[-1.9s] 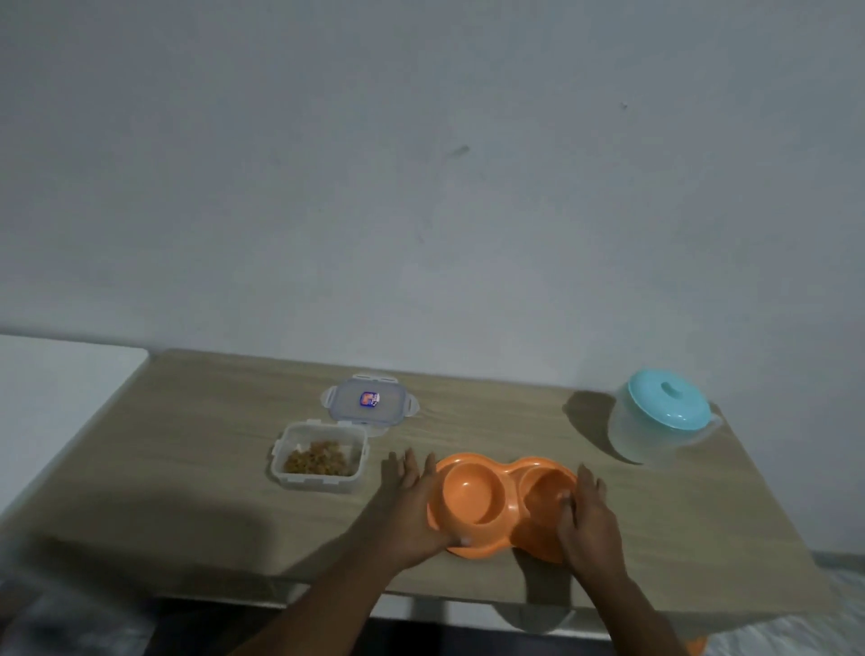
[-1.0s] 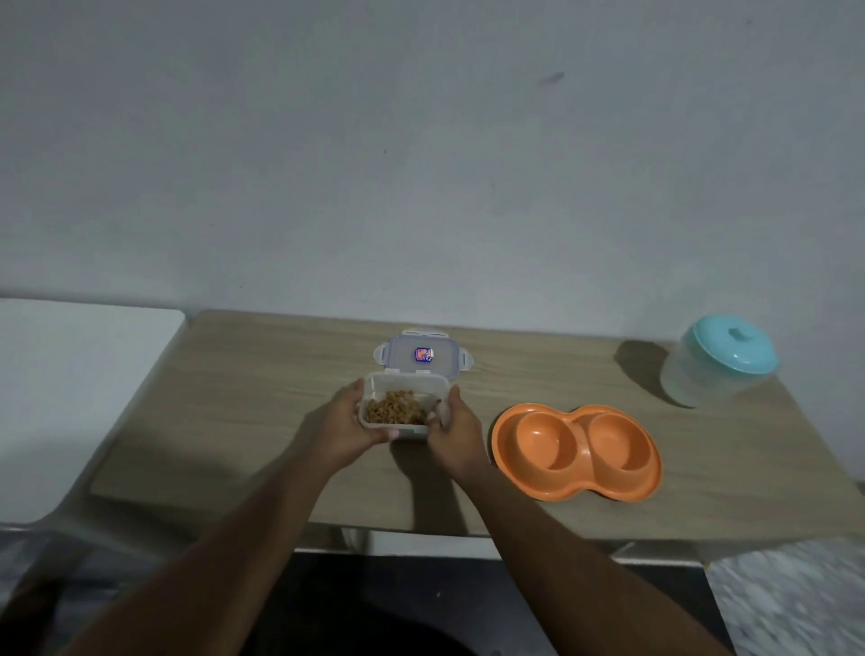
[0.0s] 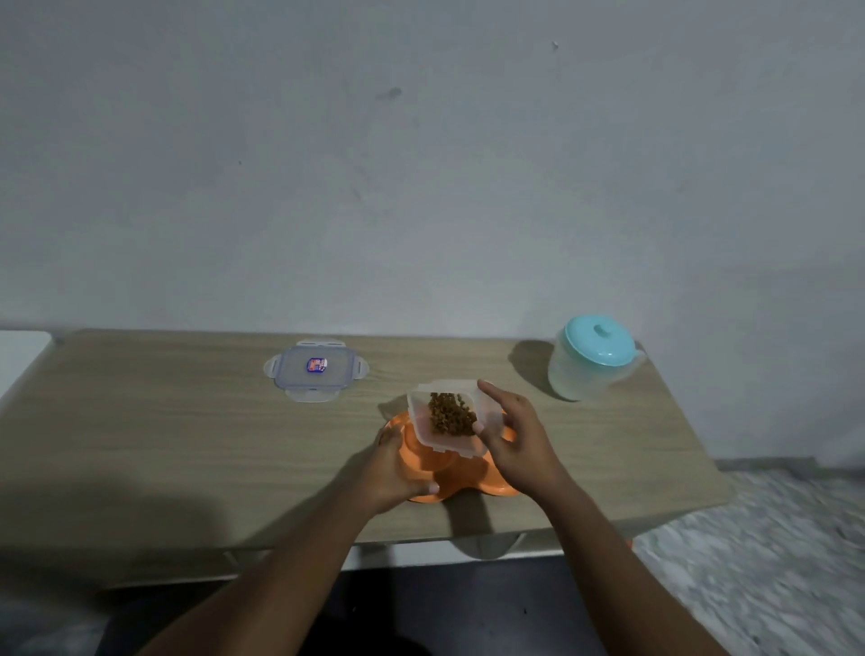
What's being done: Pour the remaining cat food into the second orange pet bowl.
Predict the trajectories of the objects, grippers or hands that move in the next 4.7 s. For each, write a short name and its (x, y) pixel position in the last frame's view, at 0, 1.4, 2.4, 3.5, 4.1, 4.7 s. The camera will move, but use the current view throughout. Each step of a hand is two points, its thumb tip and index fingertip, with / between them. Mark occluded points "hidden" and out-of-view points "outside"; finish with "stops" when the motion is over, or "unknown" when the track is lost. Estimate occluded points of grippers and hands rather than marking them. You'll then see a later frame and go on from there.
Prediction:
clear plastic cat food container: (453, 415) (466, 425) (432, 405) (292, 418) (273, 437) (257, 435)
left hand: (444, 491)/(421, 425) (430, 497)/(413, 434) (419, 446)/(397, 378) (267, 459)/(262, 399) (246, 478)/(237, 418) (376, 419)/(341, 360)
right hand: (476, 421)/(483, 381) (510, 430)/(499, 409) (475, 415)/(489, 381) (315, 419)/(316, 388) (296, 442)/(309, 402) (391, 396)/(409, 370)

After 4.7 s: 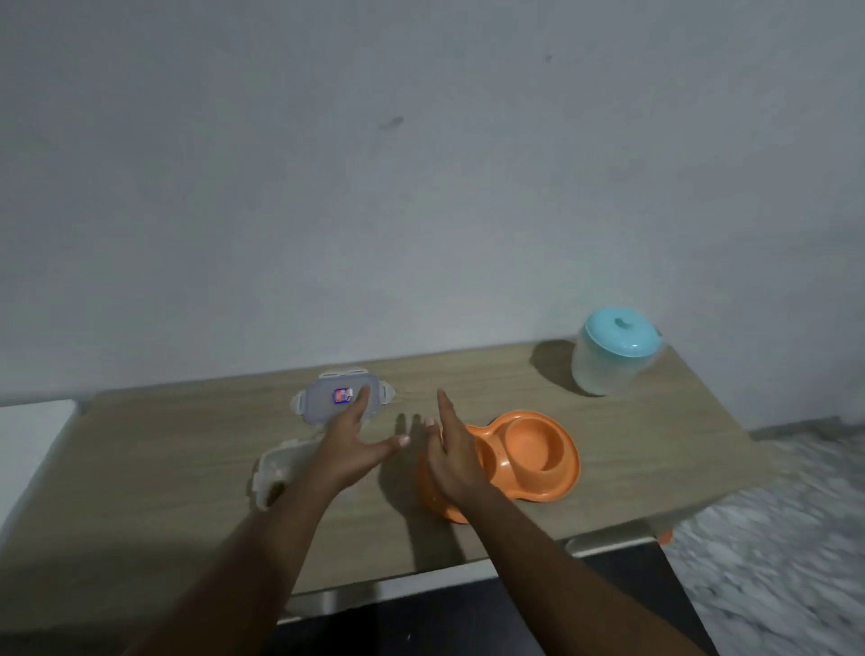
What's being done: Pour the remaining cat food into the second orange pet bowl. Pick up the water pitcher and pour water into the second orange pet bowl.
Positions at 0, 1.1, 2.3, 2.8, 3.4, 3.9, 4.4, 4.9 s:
water pitcher with blue lid: (615, 352) (613, 347) (599, 409) stops
left hand: (418, 444)/(369, 389) (613, 375)/(595, 342) (517, 474)/(499, 438) (512, 467)/(499, 431) stops
right hand: (428, 419)/(440, 390) (657, 353)/(643, 326) (663, 394)/(626, 367) (643, 386)/(611, 371) (633, 383)/(600, 370) (631, 378)/(598, 367) (631, 381)/(601, 369) (636, 380)/(608, 371)

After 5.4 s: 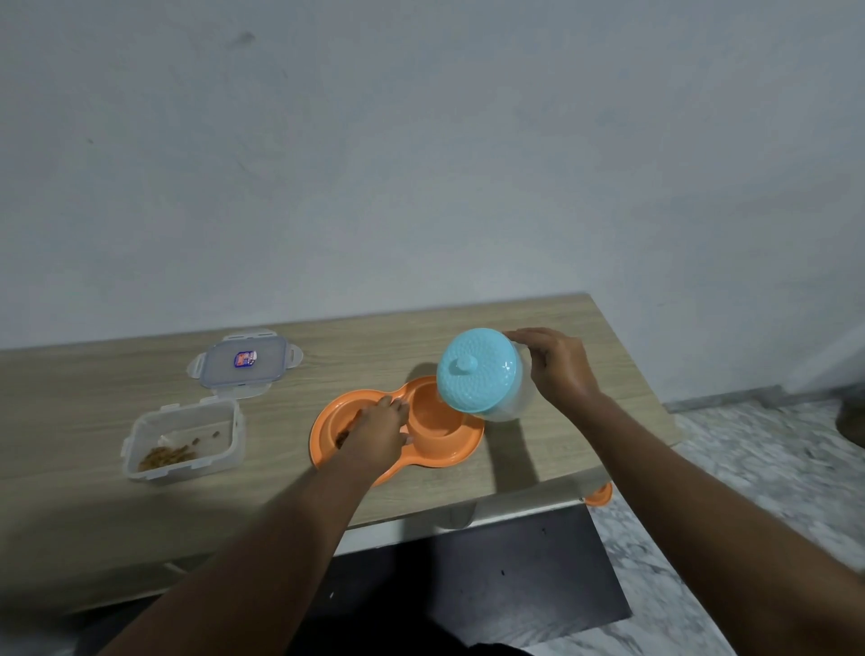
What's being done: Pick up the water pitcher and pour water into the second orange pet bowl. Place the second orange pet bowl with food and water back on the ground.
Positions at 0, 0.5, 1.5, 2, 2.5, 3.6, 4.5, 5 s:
orange double pet bowl: (399, 427) (401, 442) (401, 442) (401, 442) (401, 442) (399, 430) (478, 425) (667, 438)
water pitcher with blue lid: (487, 375) (497, 354) (526, 310) stops
left hand: (409, 435)/(406, 399) (468, 395)/(441, 348) (508, 326)/(506, 284) (507, 327)/(501, 287) (486, 363)/(458, 311) (375, 471)/(345, 423) (461, 473)/(431, 418) (682, 472)/(637, 421)
right hand: (536, 345)/(510, 333) (565, 344)/(536, 316) (546, 310)/(567, 288) (543, 311)/(566, 287) (533, 328)/(567, 295) (451, 411)/(461, 393) (555, 428)/(561, 404) (780, 453)/(773, 430)

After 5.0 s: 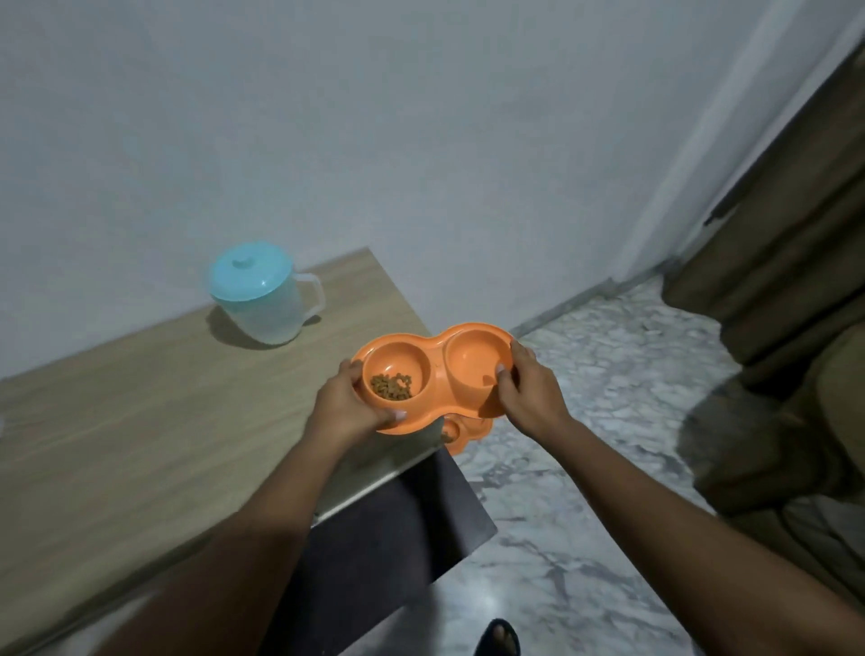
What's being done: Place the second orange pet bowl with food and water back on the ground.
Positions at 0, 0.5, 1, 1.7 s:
orange double pet bowl: (437, 376) (542, 333) (554, 352) (528, 372)
left hand: (407, 416)/(377, 375) (527, 352)/(500, 319) (555, 356)/(530, 335) (527, 387)/(498, 368)
right hand: (500, 363)/(506, 340) (604, 320)/(610, 308) (598, 338)/(602, 328) (553, 364)/(552, 353)

